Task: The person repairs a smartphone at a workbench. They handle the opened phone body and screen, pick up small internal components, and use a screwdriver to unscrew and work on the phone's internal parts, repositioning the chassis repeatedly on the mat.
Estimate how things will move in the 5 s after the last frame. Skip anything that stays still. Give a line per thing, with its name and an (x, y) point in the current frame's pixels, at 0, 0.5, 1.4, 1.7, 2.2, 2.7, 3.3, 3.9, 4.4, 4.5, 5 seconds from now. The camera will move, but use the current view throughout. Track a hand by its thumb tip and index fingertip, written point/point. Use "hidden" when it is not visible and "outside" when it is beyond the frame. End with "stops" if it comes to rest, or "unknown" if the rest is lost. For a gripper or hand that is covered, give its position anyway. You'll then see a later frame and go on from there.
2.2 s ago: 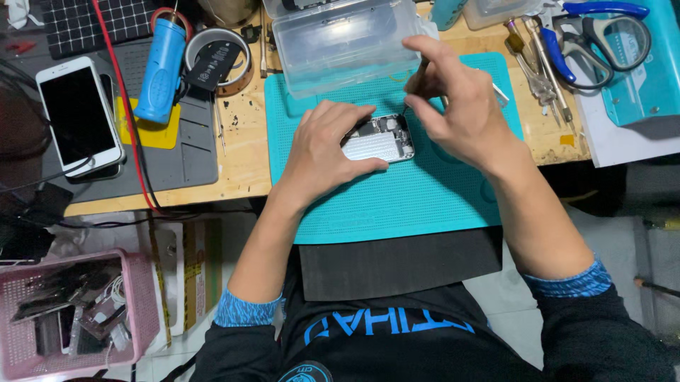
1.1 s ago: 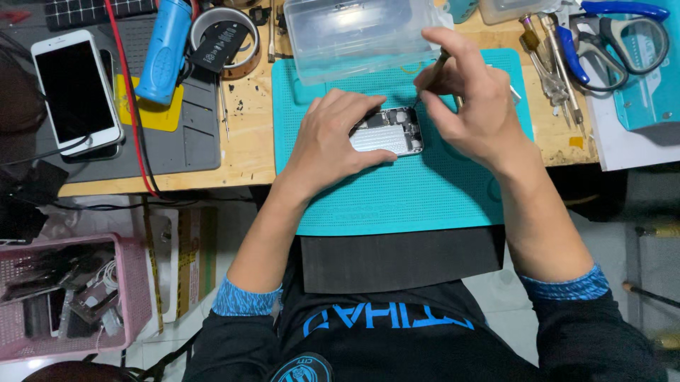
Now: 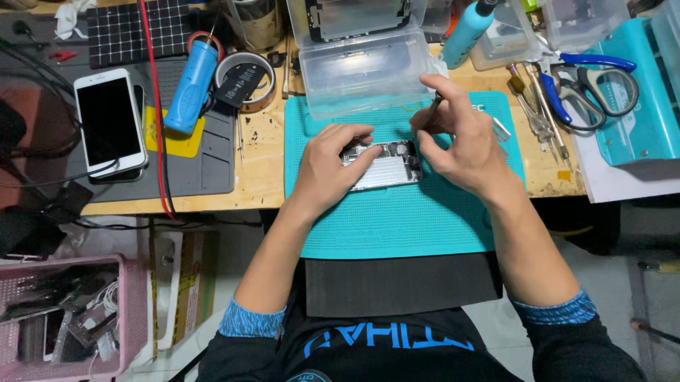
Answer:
bronze precision screwdriver: (430, 112) (427, 112) (434, 113) (436, 110) (434, 109) (430, 48) (430, 43) (439, 140) (433, 140) (429, 142) (416, 141)
left hand: (377, 151)/(370, 130) (374, 150)/(367, 130) (376, 146)/(370, 128) (375, 146)/(371, 128) (373, 146)/(369, 127) (372, 150)/(367, 128) (385, 189)/(381, 136) (409, 185)/(401, 128) (408, 184)/(405, 142) (407, 183)/(407, 147) (403, 181)/(400, 154)
right hand: (416, 132)/(431, 72) (412, 131)/(426, 76) (419, 131)/(437, 75) (418, 130)/(437, 71) (420, 128)/(437, 70) (419, 53)/(418, 44) (422, 38)/(414, 41) (426, 151)/(445, 109) (417, 152)/(434, 111) (412, 152)/(428, 114) (409, 150)/(408, 120)

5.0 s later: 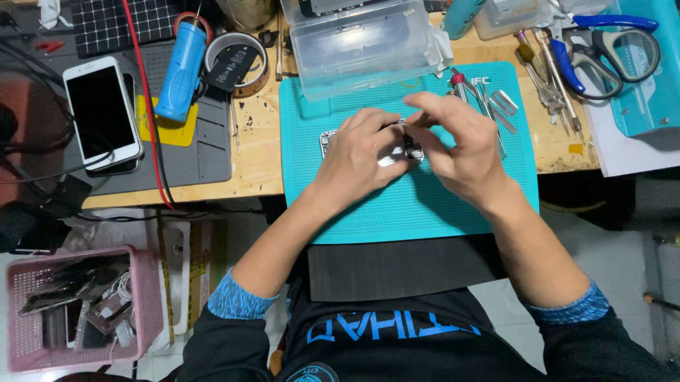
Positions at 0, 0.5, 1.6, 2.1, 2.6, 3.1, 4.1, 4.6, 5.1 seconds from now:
left hand: (406, 163)/(403, 134) (407, 163)/(403, 135) (402, 157)/(387, 111) (402, 170)/(393, 116) stops
right hand: (411, 130)/(409, 98) (419, 133)/(416, 95) (415, 131)/(416, 86) (413, 131)/(412, 88) (412, 126)/(413, 82) (414, 130)/(411, 80) (413, 131)/(409, 81) (412, 132)/(411, 80) (412, 130)/(416, 75)

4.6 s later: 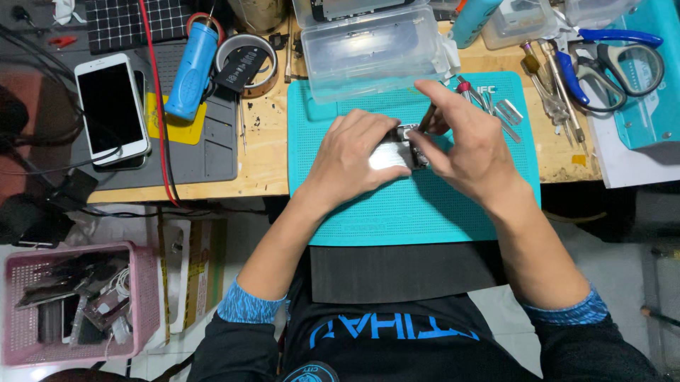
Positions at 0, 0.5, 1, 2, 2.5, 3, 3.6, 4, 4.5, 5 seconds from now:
bronze precision screwdriver: (427, 119) (429, 115) (431, 112) (401, 22) (400, 28) (455, 116) (456, 118) (454, 117) (457, 113) (461, 110)
left hand: (405, 175)/(395, 125) (404, 175)/(395, 124) (394, 144)/(382, 119) (375, 126)/(371, 118) (379, 133)/(374, 120) (396, 174)/(390, 124) stops
right hand: (416, 137)/(418, 87) (416, 135)/(423, 81) (416, 135)/(424, 78) outside/(383, 20) outside/(377, 11) (437, 126)/(442, 115) (438, 128)/(443, 118) (437, 127)/(443, 118) (444, 119)/(454, 107) (449, 115)/(457, 104)

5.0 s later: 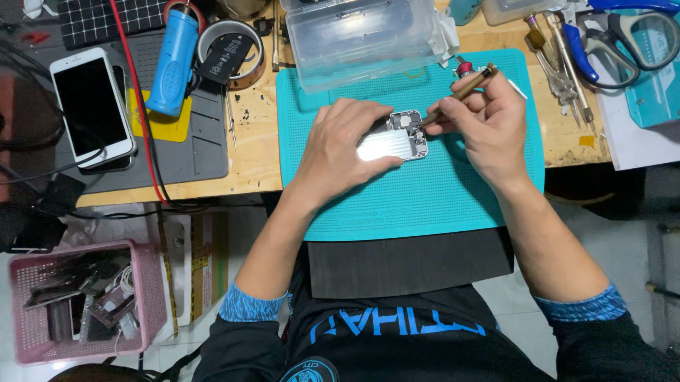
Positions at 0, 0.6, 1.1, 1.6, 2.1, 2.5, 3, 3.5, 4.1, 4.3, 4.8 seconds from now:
bronze precision screwdriver: (461, 93) (476, 72) (456, 93) (457, 83) (457, 80) (456, 79) (460, 88) (457, 95) (458, 95) (458, 94) (435, 109)
right hand: (449, 99)/(456, 88) (460, 83)/(468, 68) (446, 97)/(452, 85) (446, 85)/(454, 76) (448, 81)/(454, 72) (446, 82)/(453, 68) (447, 95)/(460, 76) (445, 101)/(457, 82) (445, 101)/(458, 82) (443, 102)/(457, 83) (422, 125)/(438, 79)

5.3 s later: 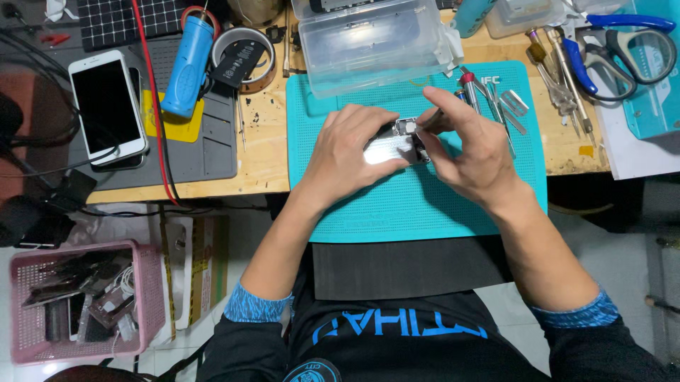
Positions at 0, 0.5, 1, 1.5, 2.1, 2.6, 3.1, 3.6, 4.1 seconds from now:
bronze precision screwdriver: (432, 119) (442, 116) (444, 114) (440, 116) (440, 115) (468, 62) (452, 88) (445, 92) (442, 91)
left hand: (404, 165)/(394, 118) (404, 166)/(394, 119) (404, 165)/(395, 118) (404, 166)/(394, 118) (402, 166)/(394, 116) (395, 147)/(385, 115) (398, 156)/(389, 120) (393, 155)/(384, 121) (391, 155)/(382, 125)
right hand: (420, 135)/(428, 88) (427, 132)/(442, 82) (430, 132)/(448, 78) (424, 134)/(445, 82) (424, 133)/(447, 76) (448, 83)/(456, 63) (438, 95)/(451, 79) (429, 98)/(457, 48) (428, 93)/(458, 38)

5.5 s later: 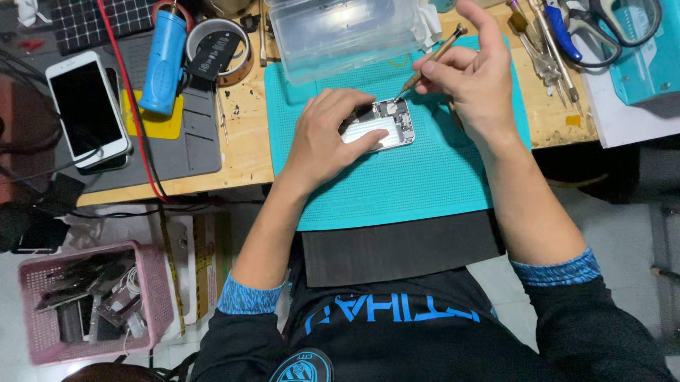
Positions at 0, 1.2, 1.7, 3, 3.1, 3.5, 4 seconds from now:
bronze precision screwdriver: (432, 60) (419, 103) (429, 96) (431, 78) (428, 77) (422, 80) (401, 74)
left hand: (383, 135)/(370, 101) (390, 150)/(378, 101) (392, 150)/(381, 103) (393, 154)/(384, 82) (394, 155)/(385, 82) (394, 155)/(385, 82) (394, 155)/(377, 84)
right hand: (423, 59)/outside (411, 114)/(418, 69) (414, 115)/(426, 62) (410, 97)/(434, 45) (409, 96)/(431, 44) (405, 95)/(425, 44) (388, 88)/(392, 48)

